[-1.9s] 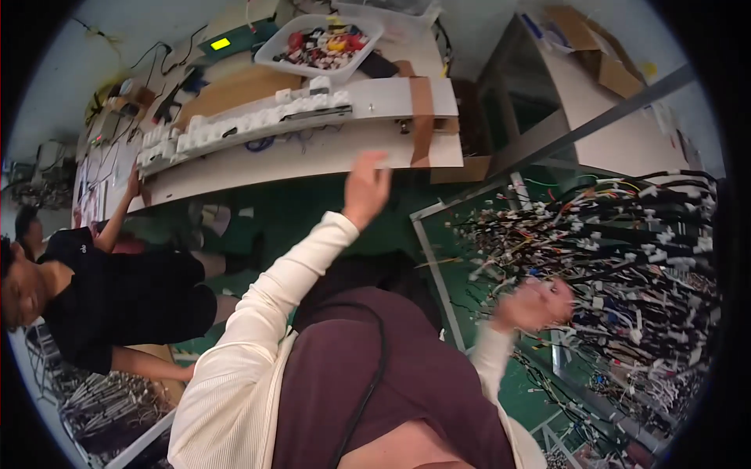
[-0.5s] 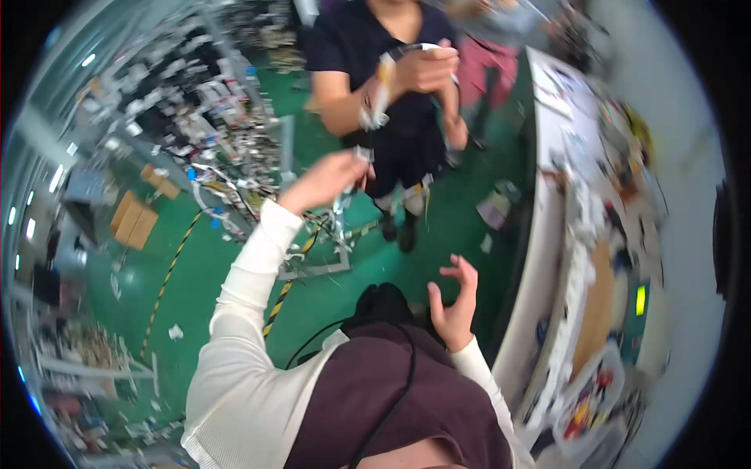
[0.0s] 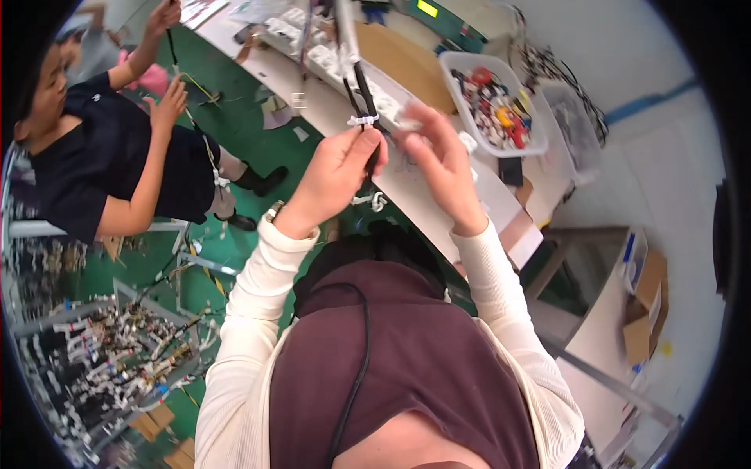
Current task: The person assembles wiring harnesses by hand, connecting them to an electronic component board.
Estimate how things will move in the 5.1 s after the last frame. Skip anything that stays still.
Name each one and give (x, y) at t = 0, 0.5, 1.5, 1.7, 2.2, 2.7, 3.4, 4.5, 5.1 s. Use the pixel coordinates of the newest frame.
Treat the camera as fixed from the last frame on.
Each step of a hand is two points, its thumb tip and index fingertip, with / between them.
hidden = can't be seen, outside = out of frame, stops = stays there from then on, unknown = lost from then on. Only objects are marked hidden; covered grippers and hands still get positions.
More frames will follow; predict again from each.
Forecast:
black wiring harness with white connectors: (361, 84) (496, 194) (330, 29) (326, 32) (322, 30) (359, 41) (368, 42) (370, 21) (349, 23)
left hand: (375, 134)/(380, 163) (393, 206)/(377, 209) (290, 100)/(300, 119) (284, 103)/(295, 122) (302, 66)/(309, 85) (363, 42)/(371, 63) outside (332, 62)/(340, 72) (333, 55)/(340, 62)
right hand: (403, 140)/(405, 106) (385, 146)/(379, 127) (317, 63)/(314, 57) (318, 73)/(311, 65) (326, 61)/(333, 42) (453, 35)/(446, 52) (341, 95)/(354, 101) (465, 21)/(453, 22) (342, 70)/(348, 76)

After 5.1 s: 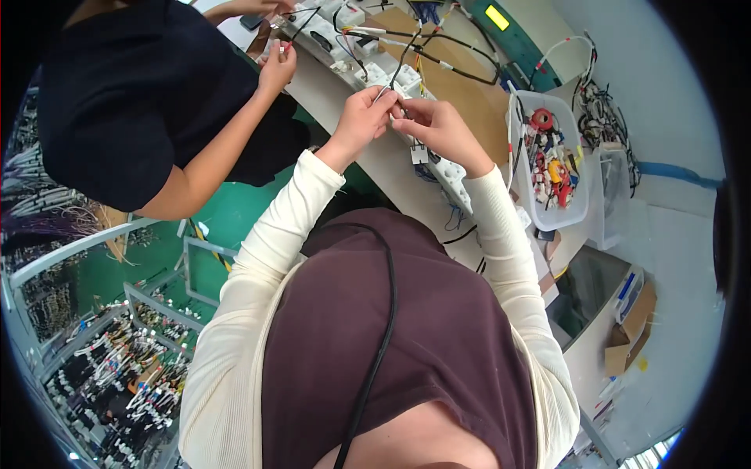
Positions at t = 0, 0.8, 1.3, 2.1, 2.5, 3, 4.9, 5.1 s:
black wiring harness with white connectors: (417, 47) (412, 55) (410, 53) (414, 55) (425, 60) (438, 66) (415, 56) (420, 59)
left hand: (392, 93)/(399, 101) (391, 144)/(395, 140) (383, 103)/(371, 90) (376, 73)/(371, 63) (394, 69)/(395, 63) (394, 81)/(395, 77) (382, 97)/(389, 77) (385, 101)/(390, 80)
right hand: (403, 116)/(407, 120) (422, 129)/(438, 144) (414, 100)/(418, 97) (379, 108)/(380, 106) (383, 99)/(393, 89) (464, 179)/(478, 181) (396, 89)/(395, 75) (396, 96)/(393, 84)

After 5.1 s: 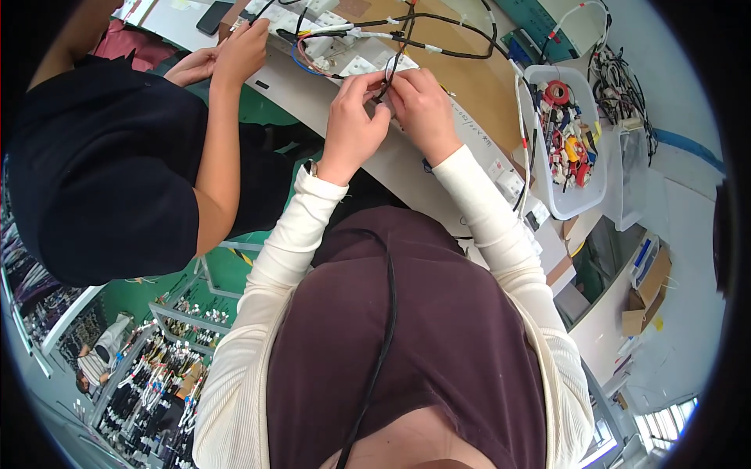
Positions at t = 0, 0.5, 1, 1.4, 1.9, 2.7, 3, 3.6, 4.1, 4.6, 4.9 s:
black wiring harness with white connectors: (417, 45) (411, 34) (458, 51) (505, 103) (521, 109) (487, 76) (501, 92) (531, 177) (502, 169) (505, 162) (512, 156)
left hand: (381, 103)/(383, 76) (387, 106)/(378, 74) (462, 248)/(462, 229) (468, 168)/(455, 183) (447, 194)/(441, 201) (409, 189)/(407, 181) (411, 147)/(411, 140) (464, 218)/(475, 218) (452, 210)/(460, 212) (443, 199)/(447, 195) (447, 195)/(450, 189)
right hand: (393, 91)/(388, 78) (396, 72)/(404, 67) (547, 171)/(553, 166) (503, 233)/(499, 227) (509, 176)/(480, 177) (435, 187)/(436, 191) (448, 154)/(448, 145) (503, 228)/(500, 219) (476, 210)/(481, 202) (465, 187)/(469, 181) (467, 183)/(470, 180)

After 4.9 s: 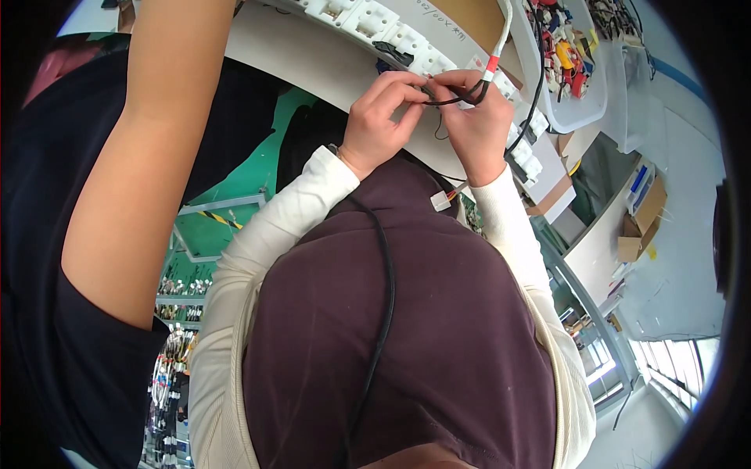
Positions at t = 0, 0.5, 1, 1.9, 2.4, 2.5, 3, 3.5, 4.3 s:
black wiring harness with white connectors: (498, 49) (429, 27) (449, 48) (476, 52) (453, 41) (453, 43) (479, 41) (492, 57) (399, 12)
left hand: (416, 101)/(419, 93) (400, 101)/(399, 98) (429, 125)/(421, 118) (456, 192)/(448, 185) (421, 150)/(417, 156) (418, 145)/(420, 149) (413, 145)/(426, 141) (440, 146)/(466, 129) (301, 159)/(304, 160)
right hand: (441, 84)/(443, 80) (435, 70)/(439, 52) (433, 124)/(447, 103) (460, 103)/(466, 99) (458, 101)/(458, 97) (458, 102)/(456, 98) (461, 89)/(479, 64) (519, 131)/(526, 104) (347, 2)/outside

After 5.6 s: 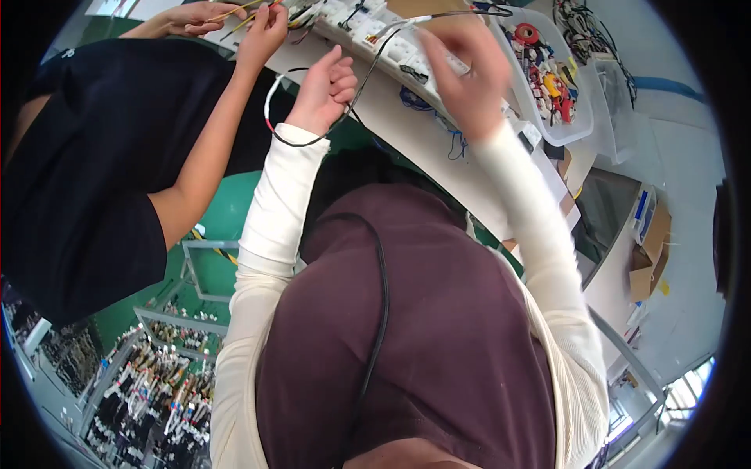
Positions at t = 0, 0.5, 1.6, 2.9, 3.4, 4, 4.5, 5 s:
black wiring harness with white connectors: (393, 29) (439, 17) (433, 40) (455, 27) (452, 23) (477, 31) (454, 29) (445, 26)
left hand: (342, 46)/(352, 60) (398, 54)/(409, 69) (331, 90)/(340, 102) (383, 110)/(380, 115) (425, 30)/(467, 87) (454, 144)/(469, 156) (501, 141)/(496, 138) (491, 121)/(497, 115)
right hand: (412, 43)/(415, 38) (433, 130)/(431, 119) (425, 47)/(422, 44) (414, 68)/(429, 52) (457, 161)/(467, 133) (539, 124)/(533, 136) (513, 129)/(502, 120) (509, 116)/(513, 106)

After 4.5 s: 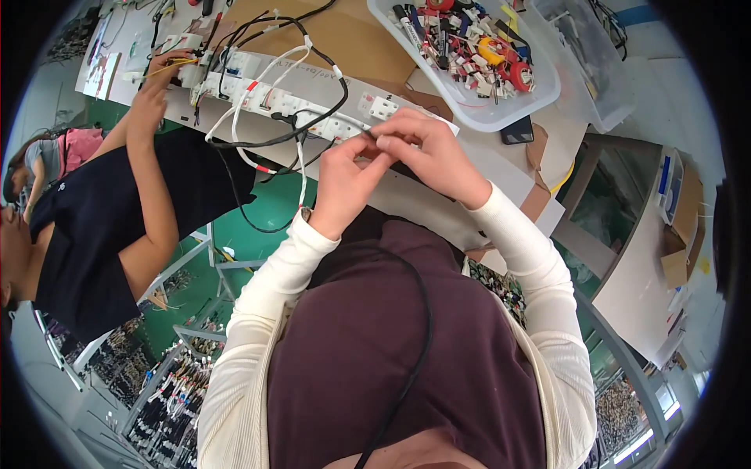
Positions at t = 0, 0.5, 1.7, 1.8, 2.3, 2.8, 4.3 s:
black wiring harness with white connectors: (305, 53) (306, 50) (305, 48) (303, 49) (300, 55) (300, 55) (288, 5)
left hand: (390, 152)/(387, 149) (381, 131)/(380, 124) (346, 119)/(383, 110) (344, 118)/(382, 109) (307, 239)/(327, 213) (268, 138)/(224, 116) (214, 114)/(212, 101)
right hand: (387, 138)/(377, 131) (401, 116)/(399, 104) (387, 131)/(388, 123) (386, 132)/(385, 123) (390, 138)/(384, 114) (502, 211)/(533, 217) (355, 143)/(334, 135)

